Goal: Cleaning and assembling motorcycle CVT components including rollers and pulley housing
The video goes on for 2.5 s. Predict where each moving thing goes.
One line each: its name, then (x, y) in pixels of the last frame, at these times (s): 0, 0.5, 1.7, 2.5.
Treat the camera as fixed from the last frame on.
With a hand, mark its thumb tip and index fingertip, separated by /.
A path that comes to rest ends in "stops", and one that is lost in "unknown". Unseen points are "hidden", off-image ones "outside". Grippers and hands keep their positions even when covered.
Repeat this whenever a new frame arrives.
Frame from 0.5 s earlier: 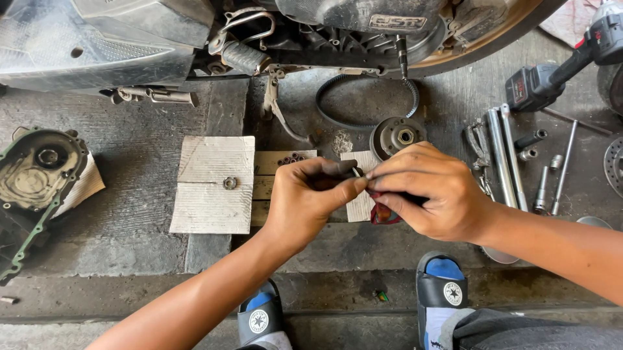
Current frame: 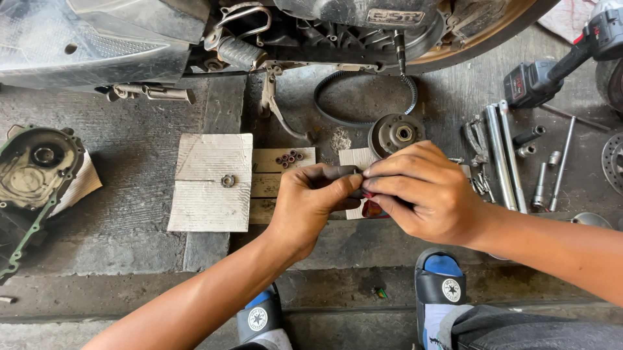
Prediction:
red patterned rag: (373, 207) (371, 213) (324, 250) (374, 193)
dark metal bushing sleeve: (342, 173) (366, 174) (455, 227) hidden
left hand: (363, 180)/(355, 178) (365, 179)/(342, 163) (333, 252)/(325, 231) (246, 201)/(238, 174)
right hand: (370, 189)/(369, 190) (364, 179)/(358, 171) (454, 228)/(455, 221) (384, 205)/(355, 174)

